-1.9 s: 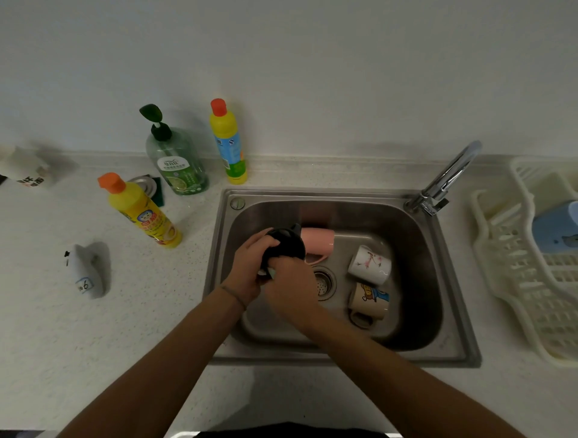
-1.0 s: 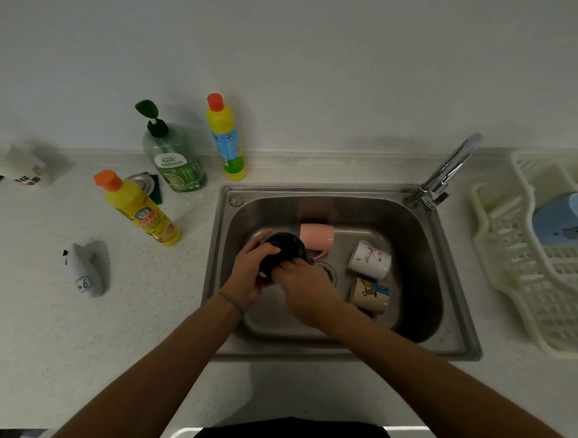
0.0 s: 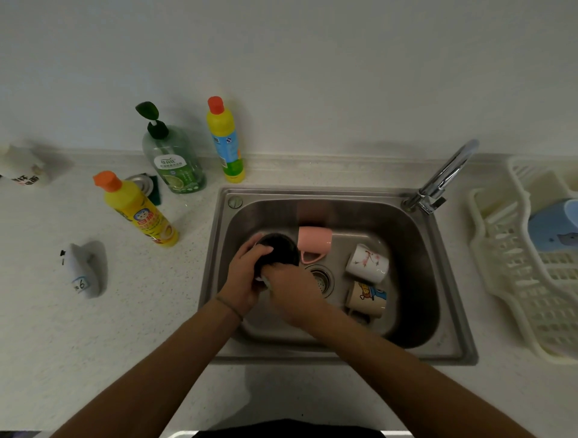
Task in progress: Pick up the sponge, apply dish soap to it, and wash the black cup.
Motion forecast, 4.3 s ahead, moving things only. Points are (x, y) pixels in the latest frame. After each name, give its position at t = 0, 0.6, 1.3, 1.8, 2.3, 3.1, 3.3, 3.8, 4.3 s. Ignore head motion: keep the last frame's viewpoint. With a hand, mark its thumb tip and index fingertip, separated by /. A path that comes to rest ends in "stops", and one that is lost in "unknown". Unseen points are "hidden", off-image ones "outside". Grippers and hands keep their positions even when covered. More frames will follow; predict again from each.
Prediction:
black cup: (277, 252) (278, 250) (285, 249) (277, 254) (278, 261) (288, 249) (281, 255) (292, 248) (289, 251)
yellow and blue sponge: (266, 279) (268, 274) (278, 274) (273, 279) (268, 285) (270, 273) (275, 288) (280, 276) (271, 276)
left hand: (274, 247)/(268, 236) (275, 246)/(272, 235) (279, 241)/(278, 233) (270, 248)/(271, 236) (272, 257)/(274, 246) (281, 253)/(277, 242) (275, 258)/(271, 244) (286, 248)/(282, 241) (284, 247)/(279, 239)
right hand: (272, 283)/(263, 274) (261, 279)/(263, 275) (281, 273)/(273, 266) (280, 279)/(269, 269) (273, 289)/(267, 282) (271, 270)/(267, 267) (276, 281)/(272, 271) (282, 273)/(276, 264) (265, 276)/(265, 269)

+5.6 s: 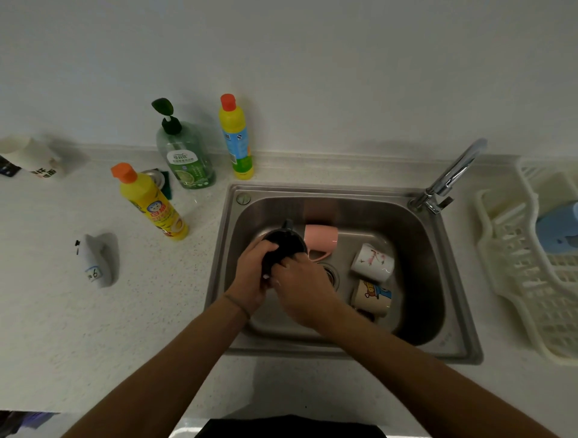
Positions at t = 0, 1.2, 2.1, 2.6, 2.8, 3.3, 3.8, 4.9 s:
black cup: (284, 247) (290, 261) (291, 249) (285, 259) (289, 256) (281, 278) (284, 264) (288, 245)
yellow and blue sponge: hidden hidden (278, 276) (281, 283) (282, 286) (299, 280) (311, 243) (302, 241)
left hand: (279, 247)/(283, 241) (289, 255)/(288, 246) (284, 247)/(281, 235) (281, 255)/(284, 243) (283, 254)/(284, 242) (280, 265)/(286, 272) (274, 247)/(294, 255) (276, 214)/(307, 222)
right hand: (274, 277)/(274, 268) (273, 287)/(272, 290) (277, 276)/(271, 271) (290, 285)/(280, 274) (281, 284)/(275, 277) (292, 287)/(281, 280) (312, 248)/(302, 228) (298, 249)/(308, 207)

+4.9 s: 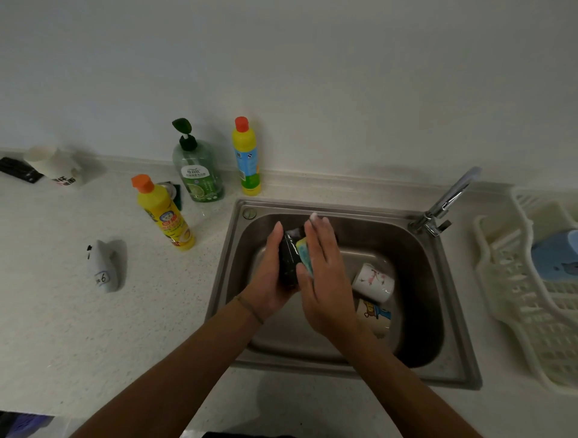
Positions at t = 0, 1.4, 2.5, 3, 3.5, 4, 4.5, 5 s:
black cup: (291, 257) (303, 264) (304, 261) (294, 255) (305, 261) (298, 259) (314, 263) (315, 262)
yellow and blue sponge: (304, 254) (322, 235) (325, 252) (316, 243) (331, 241) (318, 246) (337, 238) (341, 244)
left hand: (281, 227)/(309, 237) (298, 233)/(318, 240) (308, 241)/(296, 233) (307, 235)/(294, 233) (307, 241)/(301, 235) (309, 242)/(302, 238) (315, 244)/(307, 237) (320, 234)/(312, 236)
right hand: (300, 261)/(311, 222) (317, 241)/(328, 213) (331, 234)/(329, 217) (314, 248)/(321, 226) (326, 249)/(331, 227) (317, 253)/(326, 226) (336, 243)/(337, 223) (336, 247)/(339, 225)

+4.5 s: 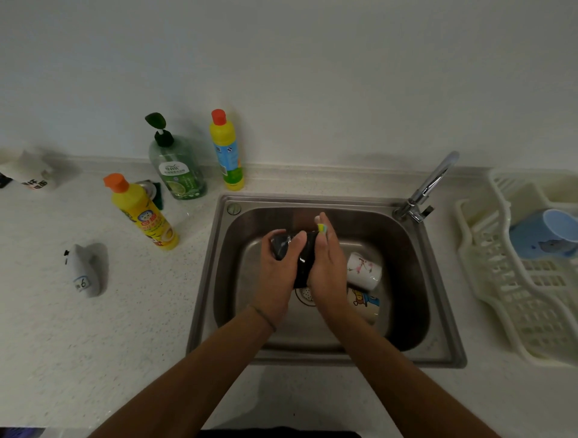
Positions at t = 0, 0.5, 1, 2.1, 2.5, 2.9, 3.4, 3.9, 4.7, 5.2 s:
black cup: (299, 256) (299, 254) (298, 256) (301, 255) (296, 250) (301, 253) (307, 247) (310, 249) (308, 253) (294, 247)
yellow and blue sponge: (321, 229) (325, 235) (321, 229) (321, 222) (310, 233) (329, 231) (327, 250) (326, 268) (323, 270) (317, 273)
left hand: (299, 236)/(290, 229) (303, 226)/(296, 228) (301, 234)/(294, 234) (296, 222)/(299, 230) (294, 223)/(294, 233) (285, 220)/(293, 231) (304, 226)/(306, 229) (308, 235)/(308, 230) (294, 240)/(296, 237) (294, 242)/(298, 242)
right hand: (319, 234)/(321, 214) (320, 238)/(322, 215) (319, 232)/(323, 211) (321, 227)/(318, 209) (306, 237)/(305, 216) (324, 232)/(318, 217) (335, 229)/(328, 213) (342, 222)/(327, 217) (333, 227)/(317, 224) (308, 237)/(300, 233)

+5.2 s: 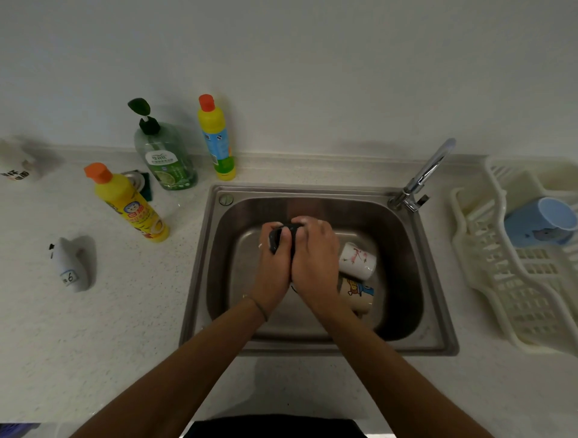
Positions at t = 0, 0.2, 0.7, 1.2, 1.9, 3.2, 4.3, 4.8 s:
black cup: (287, 238) (296, 253) (293, 253) (296, 255) (283, 254) (275, 250) (267, 227) (276, 227)
yellow and blue sponge: (311, 264) (309, 266) hidden hidden (302, 227) (291, 224) (298, 228) (326, 239)
left hand: (287, 233)/(291, 232) (290, 235)/(295, 233) (279, 226)/(307, 234) (286, 225)/(305, 231) (277, 226)/(298, 230) (285, 234)/(269, 226) (284, 217)/(260, 208) (291, 216)/(269, 205)
right hand: (301, 227)/(293, 223) (315, 220)/(303, 228) (308, 217)/(292, 214) (309, 218)/(304, 197) (297, 231)/(304, 209) (304, 233)/(301, 208) (304, 237)/(301, 213) (332, 220)/(319, 218)

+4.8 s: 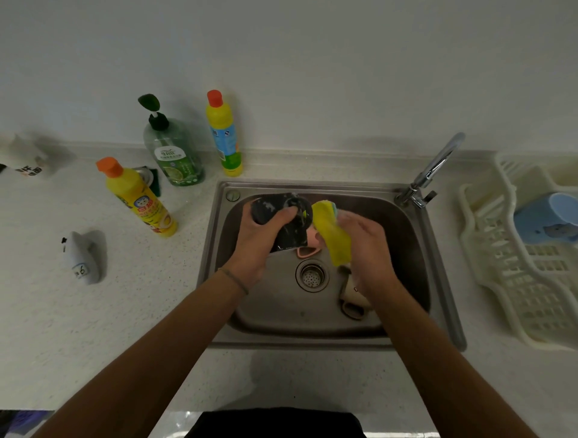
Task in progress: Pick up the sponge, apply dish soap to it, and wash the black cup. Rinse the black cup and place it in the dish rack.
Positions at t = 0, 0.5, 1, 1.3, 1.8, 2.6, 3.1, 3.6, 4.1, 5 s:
black cup: (282, 221) (283, 234) (283, 238) (267, 232) (168, 258) (112, 275) (181, 271) (289, 245) (350, 227) (395, 207)
yellow and blue sponge: (332, 233) (326, 248) (318, 242) (316, 239) (242, 246) (170, 259) stops
left hand: (297, 210)/(275, 200) (295, 215)/(281, 210) (292, 221)/(277, 216) (276, 213)/(262, 208) (173, 238)/(162, 234) (115, 263)/(104, 250) (193, 265)/(177, 247) (282, 227)/(288, 235) (340, 222)/(344, 225) (390, 203)/(389, 209)
right hand: (338, 214)/(325, 212) (315, 227)/(307, 231) (317, 219)/(304, 224) (316, 217)/(305, 224) (239, 227)/(240, 229) (167, 250)/(177, 261) (203, 247)/(201, 262) (308, 246)/(303, 265) (382, 229)/(375, 238) (425, 201)/(426, 192)

